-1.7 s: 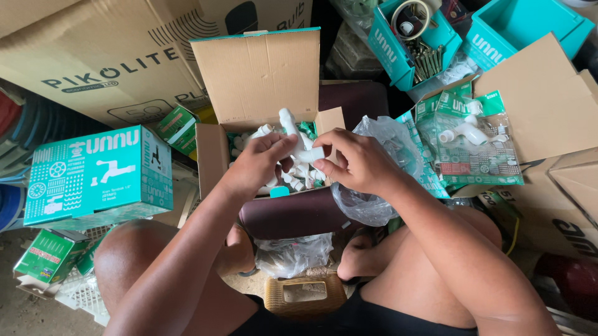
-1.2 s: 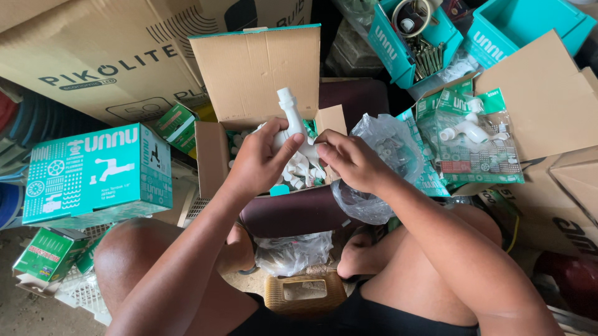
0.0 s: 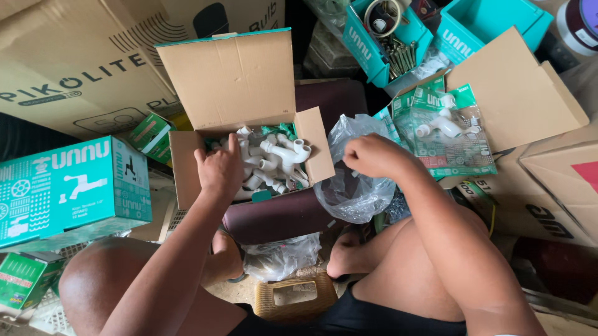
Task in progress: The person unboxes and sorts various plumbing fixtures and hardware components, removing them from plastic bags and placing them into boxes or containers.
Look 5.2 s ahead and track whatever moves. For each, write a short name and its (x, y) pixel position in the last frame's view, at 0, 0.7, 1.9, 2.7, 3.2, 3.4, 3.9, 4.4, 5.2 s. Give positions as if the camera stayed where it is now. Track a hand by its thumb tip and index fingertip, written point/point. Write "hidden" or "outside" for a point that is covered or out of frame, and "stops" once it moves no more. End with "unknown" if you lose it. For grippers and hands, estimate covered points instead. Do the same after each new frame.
white plastic faucet: (244, 147) (234, 134) (270, 144) (270, 143) (231, 149) (233, 152) (231, 156) (228, 163) (228, 163)
small clear zip bag: hidden hidden hidden hidden hidden hidden hidden (331, 163) (296, 149)
left hand: (232, 161)/(231, 140) (225, 146)/(227, 133) (260, 154)/(268, 143) (263, 141)/(265, 143) (228, 149)/(220, 149) (237, 159)/(223, 153) (259, 153)/(248, 141) (334, 171)/(321, 153) (285, 140)/(289, 145)
right hand: (349, 157)/(358, 165) (345, 159)/(354, 156) (346, 155)/(345, 155) (346, 159)/(346, 151) (339, 161)/(343, 147) (333, 163)/(338, 169) (343, 169)/(345, 161) (337, 164)/(332, 156) (293, 173)/(292, 142)

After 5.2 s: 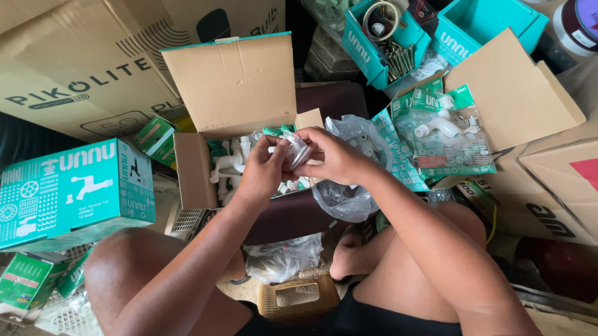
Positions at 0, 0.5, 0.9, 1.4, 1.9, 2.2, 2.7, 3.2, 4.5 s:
small clear zip bag: (295, 150) (295, 146) (299, 151) (289, 152) (298, 153) (296, 165) (300, 151) stops
small white hose connector: (311, 147) (317, 133) (325, 139) (320, 149) (330, 143) (327, 153) (331, 135) (314, 140) (304, 140)
left hand: (284, 141)/(289, 146) (282, 136)/(280, 139) (298, 149)/(292, 146) (271, 128)/(271, 134) (295, 154)/(274, 118) (307, 176)/(298, 169) (296, 151)/(299, 162) (292, 145)/(295, 153) (291, 144)/(294, 164)
right hand: (293, 173)/(292, 143) (317, 137)/(317, 126) (301, 138)/(302, 141) (299, 154)/(299, 157) (307, 147)/(309, 149) (304, 163)/(308, 164) (322, 140)/(315, 139) (326, 135)/(312, 132) (312, 144)/(311, 127)

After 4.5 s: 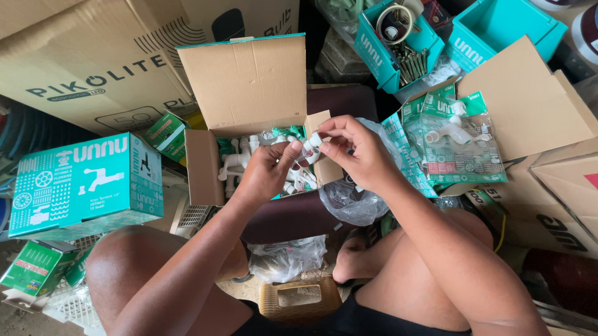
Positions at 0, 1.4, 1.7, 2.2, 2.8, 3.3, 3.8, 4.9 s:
small white hose connector: (314, 141) (308, 145) (308, 150) (309, 150) (309, 148) (312, 155) (310, 162) (310, 164)
left hand: (300, 144)/(302, 164) (311, 156)/(313, 156) (317, 162)/(317, 156) (315, 161)/(315, 159) (310, 158)/(307, 160) (308, 150)/(306, 149) (308, 151)/(308, 154) (297, 159)/(298, 160)
right hand: (321, 145)/(321, 128) (311, 165)/(313, 161) (318, 161)/(318, 157) (318, 161)/(320, 158) (319, 160)/(321, 160) (320, 154)/(316, 147) (318, 154)/(315, 153) (324, 157)/(322, 159)

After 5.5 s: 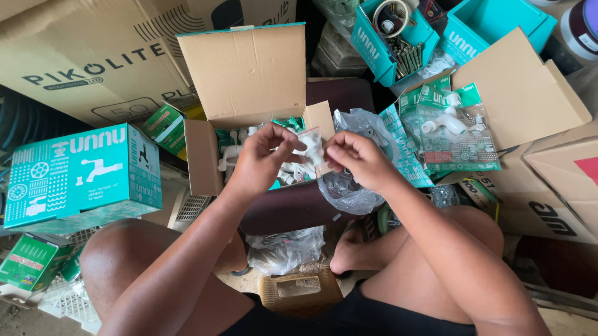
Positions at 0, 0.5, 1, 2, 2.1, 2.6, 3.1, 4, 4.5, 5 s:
small clear zip bag: (312, 147) (307, 195) (289, 201) stops
small white hose connector: (315, 154) (314, 205) (293, 204) stops
small clear zip bag: hidden hidden hidden hidden hidden (337, 166) (326, 156) (311, 145) stops
left hand: (295, 139)/(297, 141) (282, 146)/(283, 144) (281, 151)/(278, 150) (291, 148)/(290, 146) (290, 149)/(288, 145) (323, 172)/(311, 151) (315, 157)/(310, 160) (313, 141)/(315, 158) (313, 152)/(311, 154) (309, 149)/(312, 157)
right hand: (329, 150)/(326, 151) (314, 198)/(315, 195) (295, 207)/(298, 199) (345, 182)/(346, 166) (347, 177)/(350, 165) (337, 171)/(341, 168) (333, 140)/(331, 145) (359, 156)/(361, 157) (349, 155)/(352, 155) (356, 164)/(356, 155)

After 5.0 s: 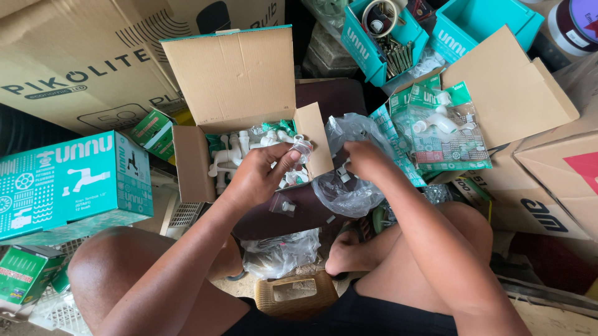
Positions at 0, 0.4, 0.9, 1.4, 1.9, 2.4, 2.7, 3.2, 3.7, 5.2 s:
small clear zip bag: (301, 152) (299, 152) (304, 157) (307, 158) (308, 160) (308, 155) (307, 159) (306, 165) (307, 164) (302, 162)
small white hose connector: hidden (337, 140) (319, 150) (318, 151) (313, 151) (306, 154) (306, 158) (307, 163) (308, 162) hidden
left hand: (297, 154)/(301, 161) (296, 156)/(299, 156) (302, 160)/(302, 152) (303, 159)/(302, 155) (307, 160)/(303, 154) (309, 147)/(316, 160) (306, 147)/(316, 160) (312, 152)/(319, 161) (308, 148)/(318, 160) (303, 144)/(311, 168)
right hand: (348, 165)/(348, 156) (347, 144)/(339, 131) (327, 158)/(325, 140) (325, 156)/(325, 140) (321, 157)/(321, 139) (312, 159)/(311, 145) (312, 155)/(308, 151) (310, 166)/(313, 160) (311, 167)/(311, 158) (303, 171)/(308, 168)

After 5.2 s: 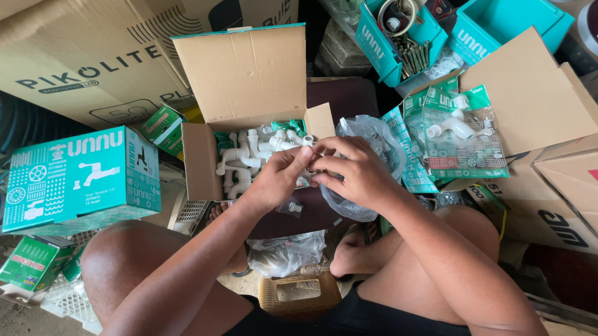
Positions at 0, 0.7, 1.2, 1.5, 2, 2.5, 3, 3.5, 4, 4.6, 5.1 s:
small clear zip bag: (311, 165) (316, 162) (317, 156) (318, 155) (320, 157) (319, 167) (319, 173) (317, 167) stops
left hand: (313, 147)/(320, 171) (319, 156)/(327, 157) (316, 154)/(318, 156) (317, 157)/(317, 156) (315, 154)/(314, 151) (317, 158)/(315, 159) (317, 164)/(318, 164) (309, 162)/(307, 163) (307, 161)/(306, 161) (311, 167)/(312, 166) (307, 169)/(302, 174)
right hand: (312, 175)/(317, 171) (321, 167)/(321, 163) (324, 162)/(327, 160) (329, 158)/(327, 141) (332, 155)/(330, 156) (325, 162)/(325, 161) (325, 164)/(324, 163) (331, 158)/(331, 159) (330, 152)/(328, 156) (324, 160)/(325, 163) (326, 160)/(327, 163)

